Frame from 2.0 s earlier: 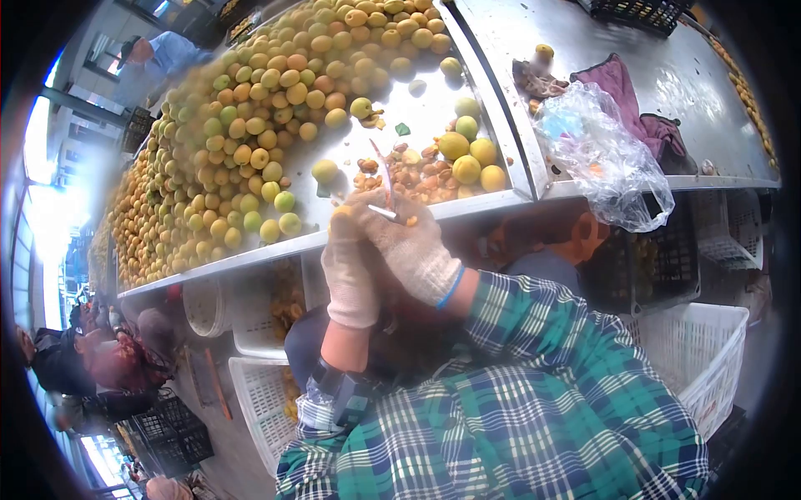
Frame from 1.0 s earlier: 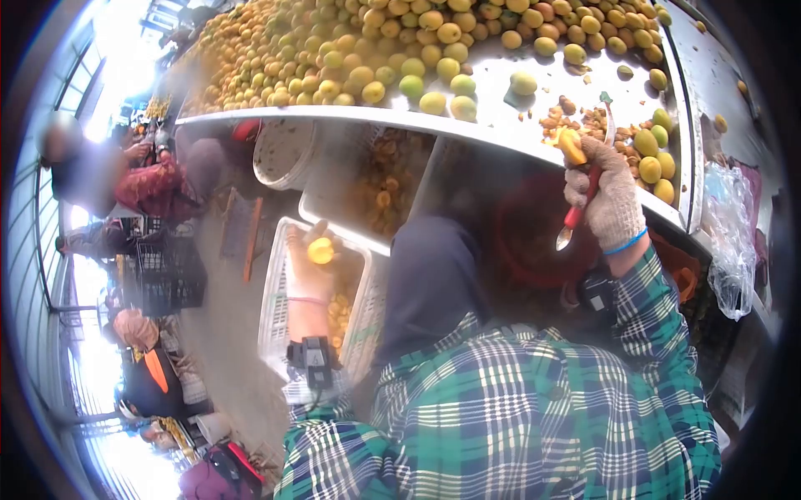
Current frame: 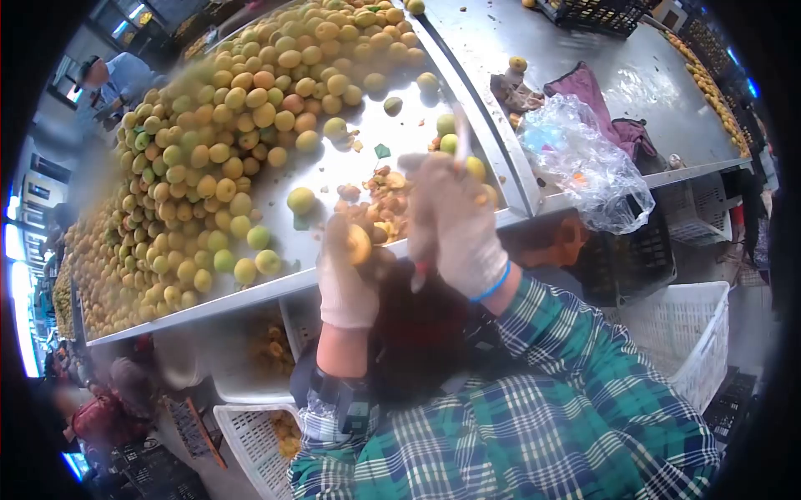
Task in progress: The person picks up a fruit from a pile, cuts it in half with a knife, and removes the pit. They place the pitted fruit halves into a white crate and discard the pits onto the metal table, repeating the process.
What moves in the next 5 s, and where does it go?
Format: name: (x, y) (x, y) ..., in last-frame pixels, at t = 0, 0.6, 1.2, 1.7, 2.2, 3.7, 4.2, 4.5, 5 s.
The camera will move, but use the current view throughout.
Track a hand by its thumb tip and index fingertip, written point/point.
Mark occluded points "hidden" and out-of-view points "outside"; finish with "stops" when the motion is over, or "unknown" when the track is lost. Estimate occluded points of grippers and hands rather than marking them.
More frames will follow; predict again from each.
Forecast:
red-handled curved knife: (448, 187) (419, 151) (421, 165) (416, 174) (397, 187) (398, 192) (328, 248) (335, 284) (379, 202)
yellow apricot half: (357, 244) (372, 264) (376, 275) (372, 274) (378, 284) (369, 290) (325, 255) (320, 258) (293, 265)
left hand: (334, 221)/(363, 219) (342, 233)/(358, 224) (373, 262)/(350, 230) (364, 251)/(349, 228) (372, 261)/(348, 234) (353, 258)/(361, 240) (274, 247)/(324, 226) (300, 246)/(330, 228) (261, 258)/(282, 239)
right hand: (428, 168)/(406, 170) (373, 153)/(358, 151) (371, 166)/(354, 175) (362, 177)/(352, 177) (341, 211)/(334, 208) (387, 157)/(381, 184) (330, 264)/(327, 241) (337, 273)/(325, 262) (358, 214)/(362, 200)

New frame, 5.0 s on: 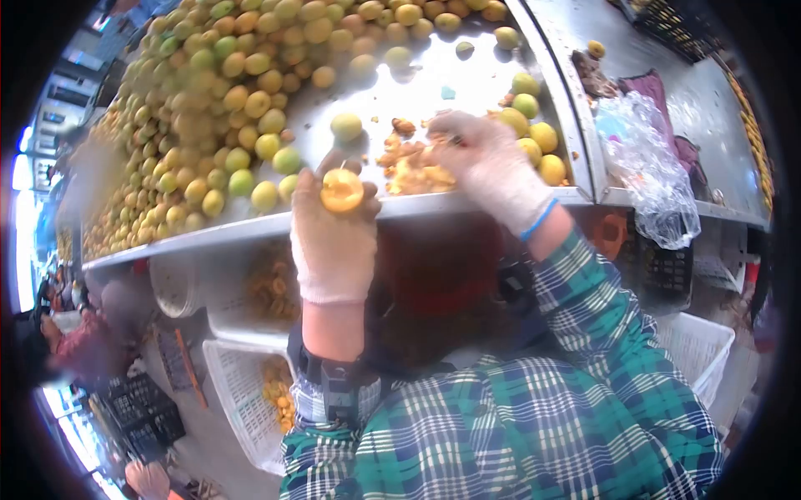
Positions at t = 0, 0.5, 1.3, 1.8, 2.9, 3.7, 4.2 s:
red-handled curved knife: (458, 140) (491, 136) (496, 121) (574, 82) (453, 110) (379, 161) (385, 181)
yellow apricot half: (342, 190) (206, 360) hidden hidden hidden hidden hidden
whole yellow-green apricot: hidden hidden hidden hidden (391, 134) (359, 158) (349, 159)
left hand: (304, 175)/(333, 157) (196, 357)/(194, 341) (216, 386)/(226, 376) (271, 136)/(278, 134) (406, 130)/(382, 106) (334, 134)/(359, 141) (328, 119)/(358, 134)
right hand: (434, 147)/(437, 133) (472, 93)/(460, 91) (492, 89)/(491, 94) (563, 74)/(556, 80) (452, 138)/(458, 95) (384, 177)/(399, 139) (392, 207)/(381, 196)

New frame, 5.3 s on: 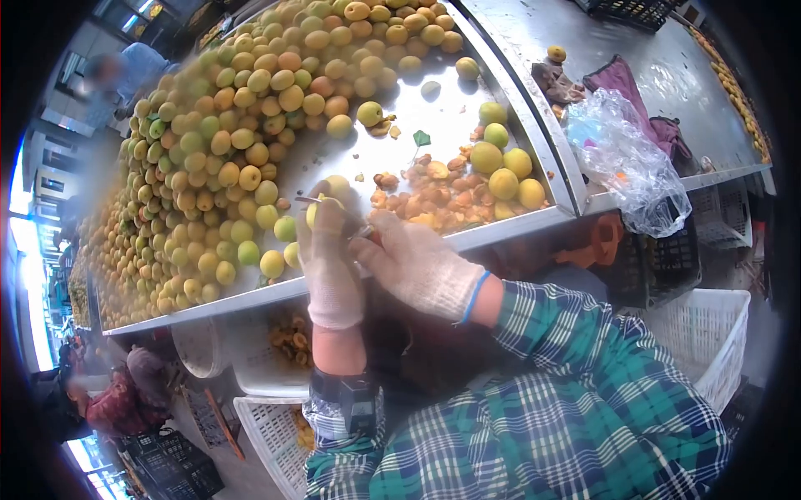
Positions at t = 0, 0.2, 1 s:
left hand: (306, 204)/(329, 188) (317, 214)/(324, 191) (337, 207)/(342, 194)

